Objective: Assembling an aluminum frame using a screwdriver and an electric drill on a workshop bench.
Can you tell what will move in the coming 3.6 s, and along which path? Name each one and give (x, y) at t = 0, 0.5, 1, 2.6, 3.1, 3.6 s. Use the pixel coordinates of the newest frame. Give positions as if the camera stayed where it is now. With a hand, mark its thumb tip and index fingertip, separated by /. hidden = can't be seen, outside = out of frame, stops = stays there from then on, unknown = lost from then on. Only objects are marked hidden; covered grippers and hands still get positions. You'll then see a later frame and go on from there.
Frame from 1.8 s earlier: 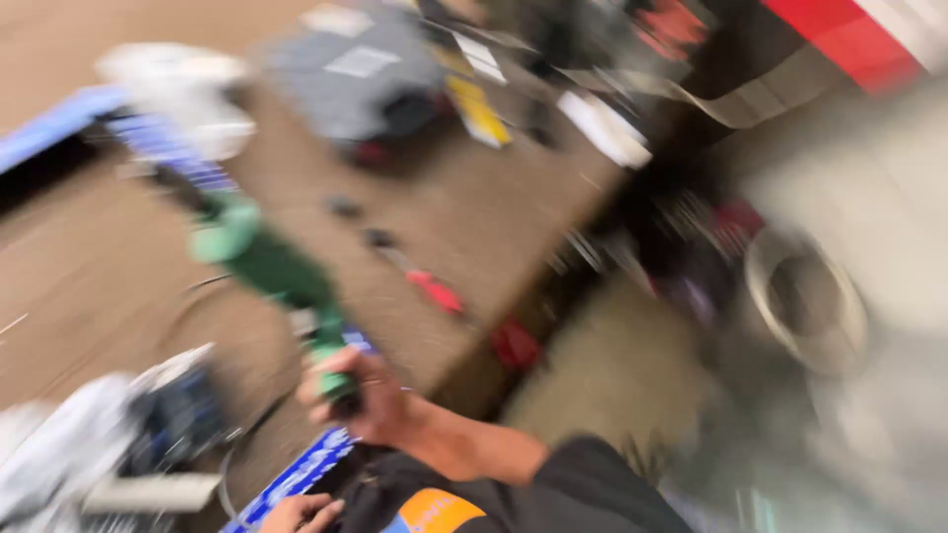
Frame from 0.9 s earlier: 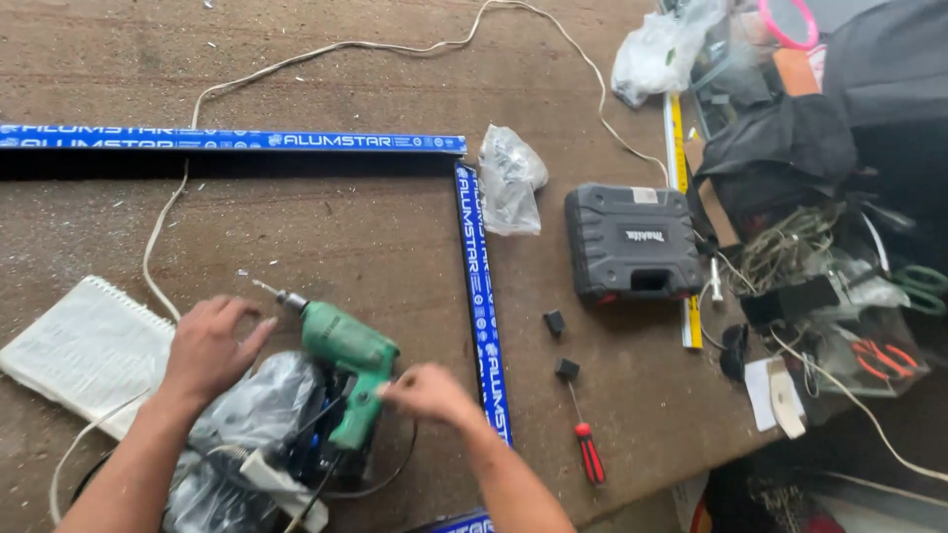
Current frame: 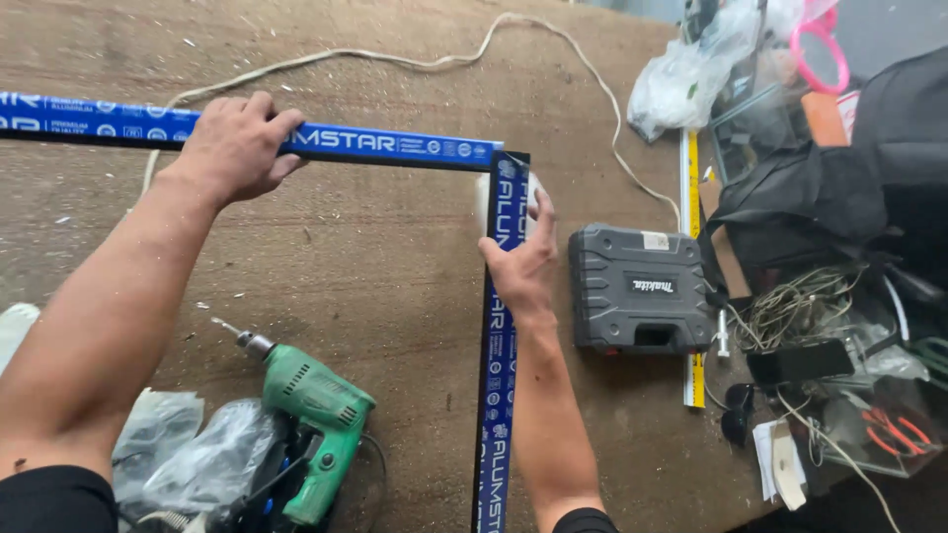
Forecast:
short blue-wrapped aluminum bar: (501, 355) (588, 470) outside hidden outside outside
long blue-wrapped aluminum bar: (230, 133) (144, 97) hidden hidden hidden hidden
left hand: (302, 162)/(297, 121) (238, 149)/outside unknown
right hand: (485, 240)/(541, 192) (607, 349)/(721, 265) outside unknown

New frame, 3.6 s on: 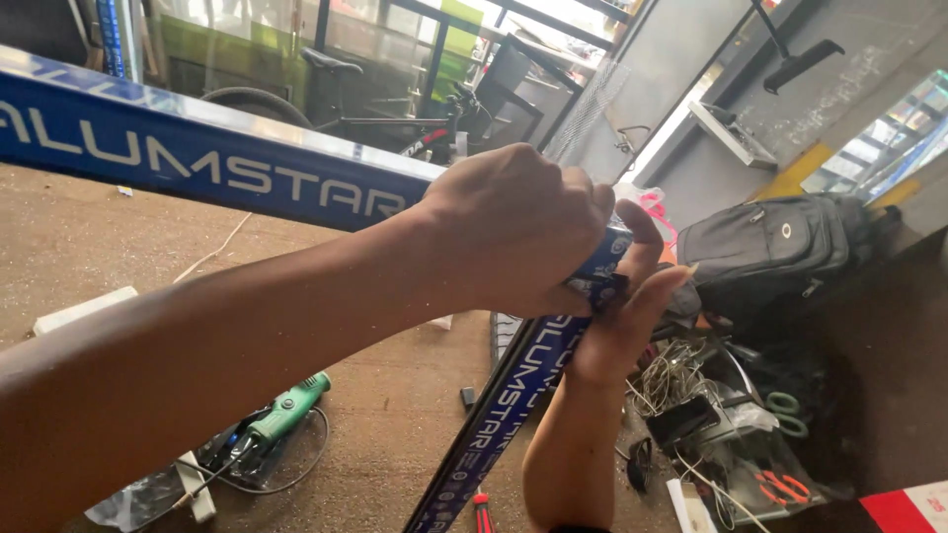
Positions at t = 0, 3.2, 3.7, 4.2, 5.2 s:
short blue-wrapped aluminum bar: (501, 412) hidden hidden (401, 376) (405, 379)
long blue-wrapped aluminum bar: (252, 166) (80, 161) (11, 199) (79, 217) (339, 248)
left hand: (590, 315)/(568, 208) outside outside outside outside

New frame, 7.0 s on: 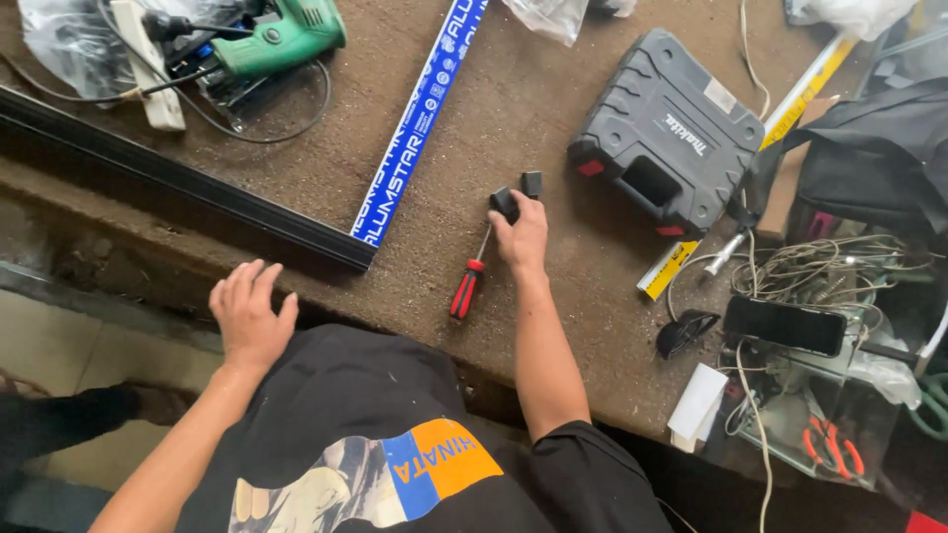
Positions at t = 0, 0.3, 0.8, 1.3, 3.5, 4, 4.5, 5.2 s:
long black aluminum bar with blue film: (178, 178) (178, 178) (145, 169) (31, 128) (144, 178) stops
red and black screwdriver: (471, 278) (471, 278) (471, 278) (471, 278) (240, 305) (157, 283) (109, 432) outside
small black plastic corner piece: (504, 203) (467, 240) (393, 268) (398, 258) hidden hidden hidden hidden
left hand: (291, 300)/(277, 269) (296, 297)/(286, 270) (325, 260)/(330, 225) (332, 255)/(336, 224) unknown
right hand: (494, 211)/(516, 189) (460, 252)/(469, 226) (389, 281)/(391, 257) (384, 276)/(407, 235) (201, 319)/(236, 326) (134, 296)/(184, 294) (106, 428)/(148, 416) outside/(87, 531)

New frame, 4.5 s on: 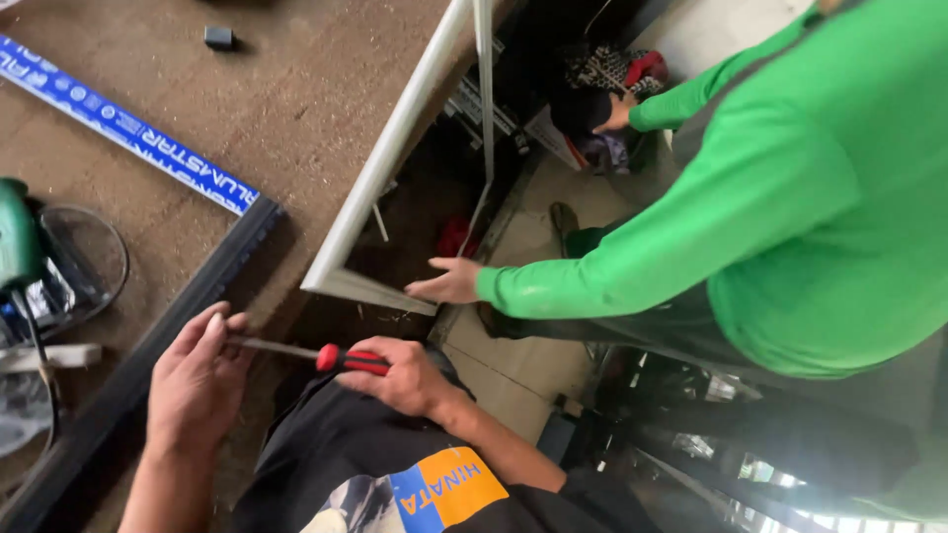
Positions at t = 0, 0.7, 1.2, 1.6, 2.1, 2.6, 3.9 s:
red and black screwdriver: (329, 357) (424, 427) (354, 378) (304, 319) (365, 306) (365, 308) (333, 268)
white window frame: (415, 170) (415, 170) (415, 170) (415, 170) (365, 144) (391, 144) (376, 105)
left hand: (218, 321)/(224, 306) (313, 392)/(328, 391) (269, 337)/(283, 339) (232, 269)/(244, 263) (313, 239)/(298, 186) (340, 195)/(336, 171) (240, 227)/(264, 199)
right hand: (342, 379)/(349, 360) (429, 438)/(432, 412) (366, 395)/(376, 374) (320, 345)/(328, 328) (371, 334)/(383, 312) (371, 329)/(384, 314) (339, 291)/(356, 279)

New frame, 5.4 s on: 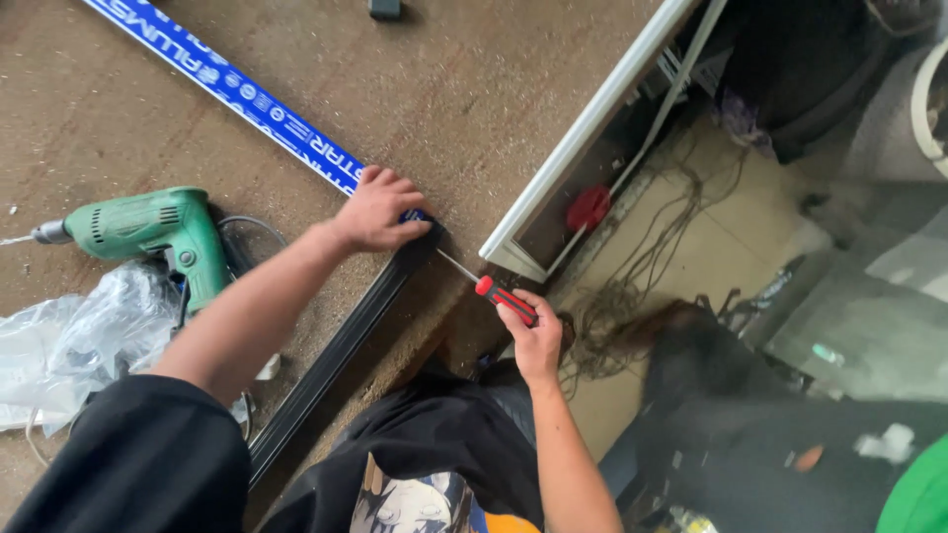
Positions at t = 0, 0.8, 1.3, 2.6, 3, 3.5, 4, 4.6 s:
red and black screwdriver: (486, 287) (487, 285) (489, 285) (490, 256) (498, 272) (493, 282) (489, 287) (486, 288)
left hand: (427, 232)/(425, 215) (452, 214)/(427, 212) (463, 214)/(431, 214) (406, 164)/(354, 142) (389, 154)/(347, 120) (388, 166)/(361, 134) (390, 166)/(388, 158) (386, 168)/(383, 161)
right hand: (502, 307)/(512, 295) (519, 305)/(521, 296) (513, 312)/(520, 294) (497, 277)/(493, 246) (511, 288)/(502, 275) (511, 296)/(508, 287) (495, 307)/(499, 286) (498, 306)/(498, 289)

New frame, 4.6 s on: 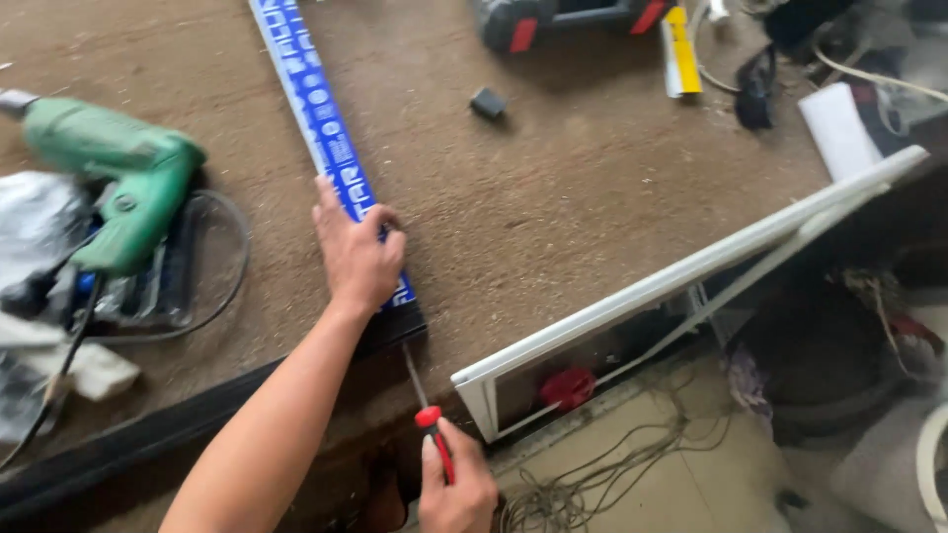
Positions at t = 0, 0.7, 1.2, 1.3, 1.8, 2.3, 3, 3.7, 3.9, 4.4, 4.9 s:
right hand: (433, 447)/(443, 426) (441, 442)/(449, 420) (449, 437)/(430, 439) (432, 457)/(437, 442) (444, 430)/(423, 427) (432, 438)/(435, 426) (431, 437)/(438, 431) (444, 442)/(443, 428) (449, 438)/(441, 433) (451, 435)/(441, 453) (451, 437)/(438, 430)

